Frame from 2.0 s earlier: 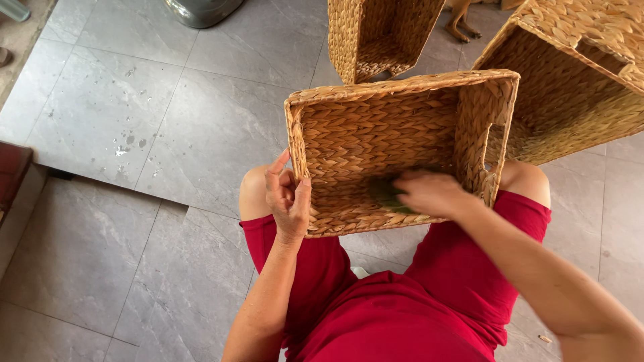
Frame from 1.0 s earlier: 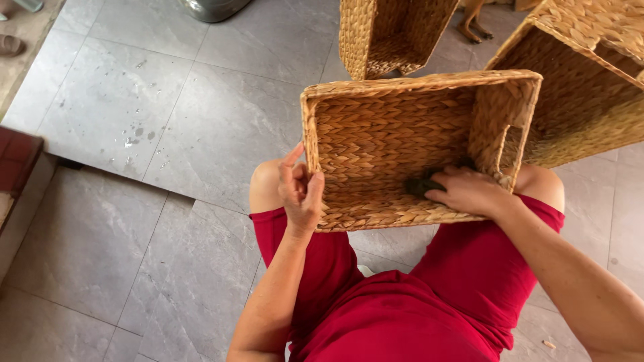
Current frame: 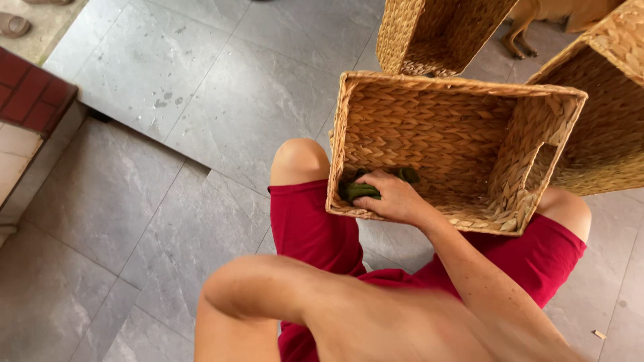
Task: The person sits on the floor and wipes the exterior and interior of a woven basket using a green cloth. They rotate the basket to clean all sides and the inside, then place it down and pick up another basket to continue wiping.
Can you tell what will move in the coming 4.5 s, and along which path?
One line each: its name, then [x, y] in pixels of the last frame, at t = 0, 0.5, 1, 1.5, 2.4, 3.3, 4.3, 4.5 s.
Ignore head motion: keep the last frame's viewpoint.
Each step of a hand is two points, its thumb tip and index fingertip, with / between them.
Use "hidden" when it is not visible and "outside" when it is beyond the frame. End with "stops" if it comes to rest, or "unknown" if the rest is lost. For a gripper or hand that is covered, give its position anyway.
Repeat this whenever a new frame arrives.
woven rectangular basket: [449, 151] [442, 152] [439, 153] [424, 153] [424, 153] [409, 141] [414, 126] [420, 126]
dark green cloth: [366, 188] [363, 187] [362, 186] [387, 195] [435, 194] [385, 200] [391, 200] [385, 201]
right hand: [357, 205]/[357, 185] [352, 204]/[353, 184] [350, 204]/[351, 184] [392, 207]/[387, 192] [442, 212]/[436, 200] [392, 211]/[404, 192] [416, 202]/[421, 186] [404, 202]/[412, 186]

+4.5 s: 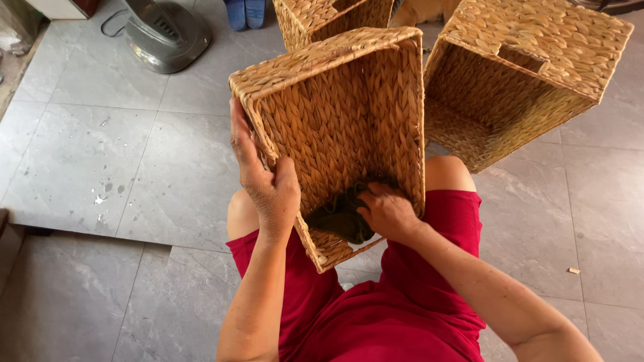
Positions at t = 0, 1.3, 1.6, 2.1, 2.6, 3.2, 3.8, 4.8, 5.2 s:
woven rectangular basket: [332, 144] [336, 146] [333, 148] [335, 146] [343, 147] [346, 150] [344, 148] stops
dark green cloth: [342, 216] [330, 229] [351, 215] [344, 218] [324, 235] [343, 216] [364, 206] [341, 223] [365, 212]
left hand: [277, 155]/[237, 109] [302, 216]/[271, 175] [304, 220]/[272, 185] [301, 213]/[271, 177] [302, 212]/[273, 173] [302, 211]/[272, 169] [301, 210]/[270, 170] [304, 202]/[276, 159] [302, 206]/[273, 165]
right hand: [358, 211]/[361, 194] [341, 227]/[348, 220] [360, 211]/[364, 200] [366, 209]/[370, 209] [319, 229]/[318, 218] [350, 217]/[354, 212] [375, 199]/[378, 196] [344, 215]/[345, 206] [377, 200]/[382, 202]

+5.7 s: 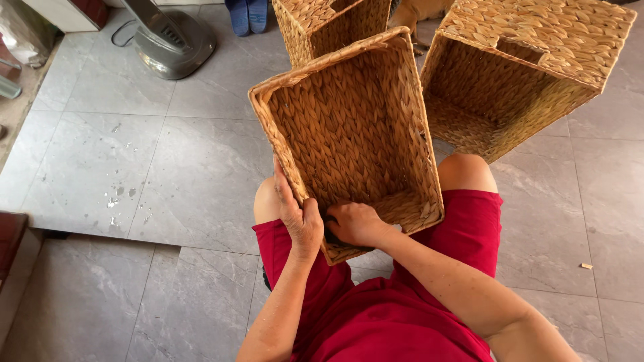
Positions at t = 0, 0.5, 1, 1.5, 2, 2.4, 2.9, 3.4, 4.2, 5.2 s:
woven rectangular basket: [350, 143] [350, 141] [352, 141] [387, 158] [361, 184] [361, 181] [361, 177] [362, 183] [368, 178] [377, 174]
dark green cloth: [332, 231] [380, 210] [377, 213] [363, 225] [358, 232] [361, 230] [318, 263] [394, 206] [404, 199] [405, 203]
left hand: [307, 200]/[277, 160] [307, 199]/[279, 157] [318, 219]/[293, 183] [304, 178]/[323, 133] [306, 172]/[354, 148] [273, 192]/[246, 145] [275, 210]/[248, 170] [280, 207]/[253, 161] [281, 207]/[254, 163] [284, 202]/[258, 156]
right hand: [330, 224]/[332, 215] [394, 198]/[395, 195] [384, 204]/[396, 202] [369, 205]/[372, 198] [369, 212]/[376, 202] [372, 212]/[379, 198] [306, 257]/[298, 232] [400, 207]/[405, 207] [419, 202]/[423, 195] [414, 194]/[417, 186]

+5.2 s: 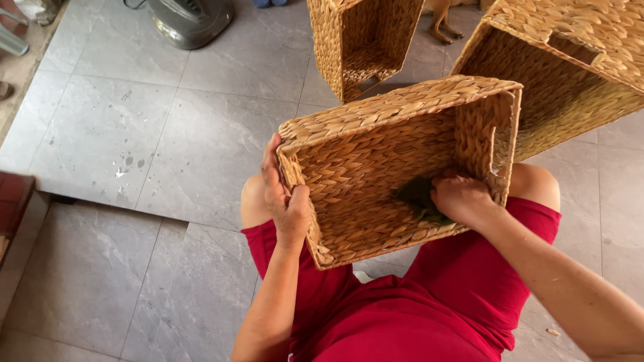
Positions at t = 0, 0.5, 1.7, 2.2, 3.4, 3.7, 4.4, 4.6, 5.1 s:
woven rectangular basket: [401, 168] [395, 165] [388, 167] [391, 169] [386, 167] [384, 162] [367, 165] [367, 164] [355, 165]
dark green cloth: [420, 198] [320, 231] [352, 224] [391, 215] [365, 216] [368, 206] [342, 236] [341, 234] [336, 236]
left hand: [299, 188]/[276, 138] [294, 187]/[267, 141] [294, 193]/[263, 147] [296, 193]/[270, 141] [304, 216]/[290, 182] [302, 204]/[292, 167] [319, 120]/[373, 84] [313, 134]/[340, 98] [275, 187]/[236, 152]
right hand: [430, 190]/[434, 182] [323, 234]/[321, 222] [358, 220]/[357, 206] [392, 204]/[403, 205] [366, 215]/[361, 202] [374, 203]/[376, 194] [346, 243]/[338, 224] [348, 239]/[343, 226] [345, 244]/[339, 228]

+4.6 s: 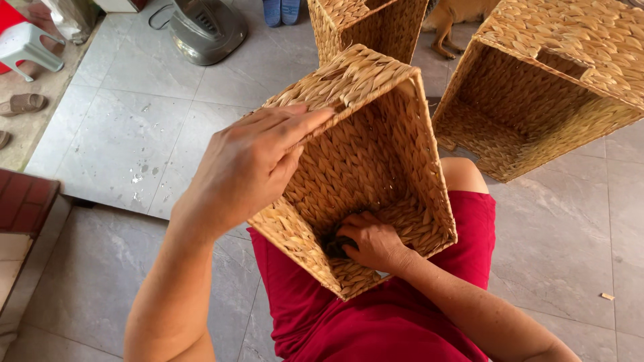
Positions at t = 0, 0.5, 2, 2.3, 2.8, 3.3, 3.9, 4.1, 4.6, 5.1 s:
woven rectangular basket: [352, 171] [344, 172] [351, 175] [352, 175] [351, 176] [376, 184] [358, 182] [364, 182] [378, 181] [370, 183]
dark green cloth: [340, 243] [335, 245] [333, 252] [353, 244] [359, 236] [417, 155] [395, 132] [413, 136] [319, 156] [415, 156]
left hand: [303, 142]/[326, 109] [269, 191]/[233, 157] [263, 187]/[240, 162] [278, 155]/[271, 134] [317, 94]/[331, 71] [275, 187]/[254, 122] [272, 201]/[248, 150] [278, 204]/[253, 152] [289, 206]/[263, 157] [285, 205]/[263, 154]
right hand: [347, 249]/[343, 235] [344, 253]/[338, 237] [345, 250]/[342, 237] [365, 248]/[359, 232] [369, 237]/[365, 216] [416, 140]/[422, 122] [381, 165]/[367, 136] [410, 163]/[413, 131] [325, 187]/[310, 160] [374, 165]/[385, 137]

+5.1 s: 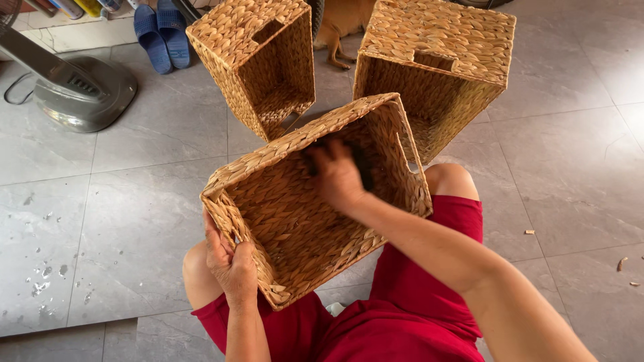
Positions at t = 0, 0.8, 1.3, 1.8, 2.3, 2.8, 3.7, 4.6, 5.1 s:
dark green cloth: [347, 161] [341, 151] [261, 211] [346, 182] [294, 227] [346, 184] [343, 147] [328, 147] [270, 178]
right hand: [315, 180]/[317, 152] [345, 165]/[338, 135] [281, 234]/[253, 220] [364, 200]/[337, 181] [298, 261]/[275, 252] [345, 200]/[339, 184] [342, 175]/[334, 141] [327, 162]/[323, 131] [283, 190]/[260, 174]

